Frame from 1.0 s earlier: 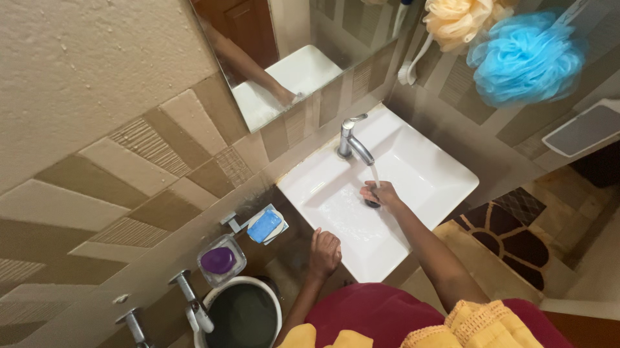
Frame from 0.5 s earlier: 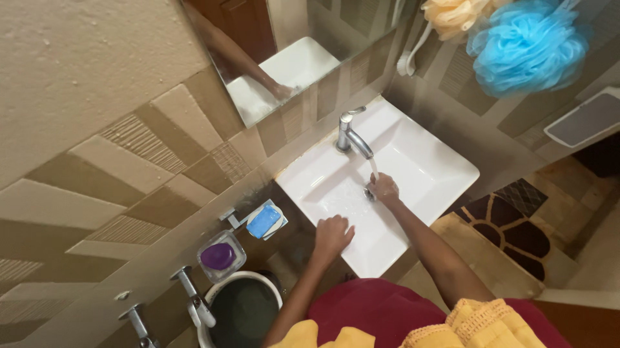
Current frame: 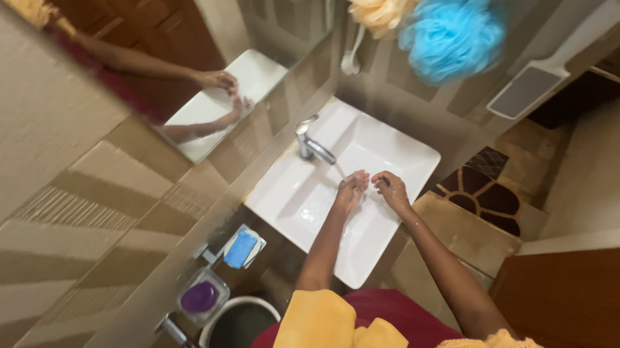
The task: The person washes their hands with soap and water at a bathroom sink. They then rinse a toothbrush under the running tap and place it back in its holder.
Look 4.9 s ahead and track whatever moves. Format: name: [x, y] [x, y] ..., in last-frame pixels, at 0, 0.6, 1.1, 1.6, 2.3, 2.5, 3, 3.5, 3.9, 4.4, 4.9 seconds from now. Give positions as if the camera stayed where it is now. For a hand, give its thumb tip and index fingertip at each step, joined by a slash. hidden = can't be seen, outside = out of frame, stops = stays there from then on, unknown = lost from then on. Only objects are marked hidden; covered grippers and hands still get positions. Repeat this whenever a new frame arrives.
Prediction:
chrome tap lever handle: [307, 123] [307, 123] [307, 123] [307, 123] [308, 128] [307, 133] [298, 148] stops
left hand: [359, 176]/[364, 170] [333, 165]/[335, 174] [310, 172]/[311, 176] [323, 173]/[327, 174] [337, 177]/[342, 174] [337, 185]/[342, 181] [329, 205]/[333, 201] [317, 238]/[329, 219] [298, 263]/[298, 239] [261, 290]/[260, 275] [234, 310]/[231, 292]
right hand: [378, 182]/[373, 181] [352, 177]/[347, 179] [337, 162]/[334, 161] [338, 110]/[333, 110] [309, 142]/[319, 135] [317, 145]/[324, 144] [346, 157]/[339, 156] [344, 217]/[336, 207] [320, 248]/[314, 231] [286, 272]/[282, 263] [266, 302]/[255, 297]

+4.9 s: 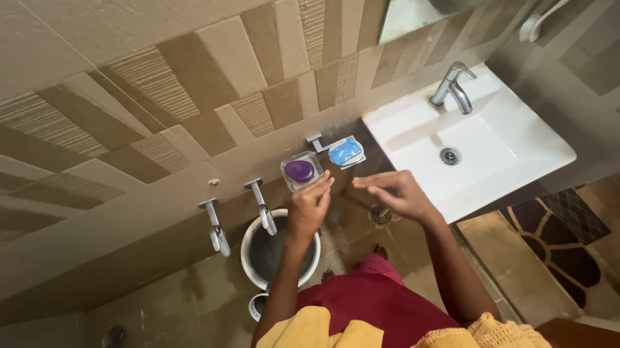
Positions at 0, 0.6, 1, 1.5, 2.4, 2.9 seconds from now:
left hand: [329, 195]/[331, 181] [332, 222]/[337, 202] [326, 225]/[326, 191] [335, 235]/[336, 196] [367, 218]/[373, 182] [409, 236]/[423, 200]
right hand: [371, 192]/[360, 186] [363, 208]/[351, 197] [360, 211]/[355, 198] [361, 221]/[358, 199] [396, 316]/[402, 323] [409, 319]/[415, 318]

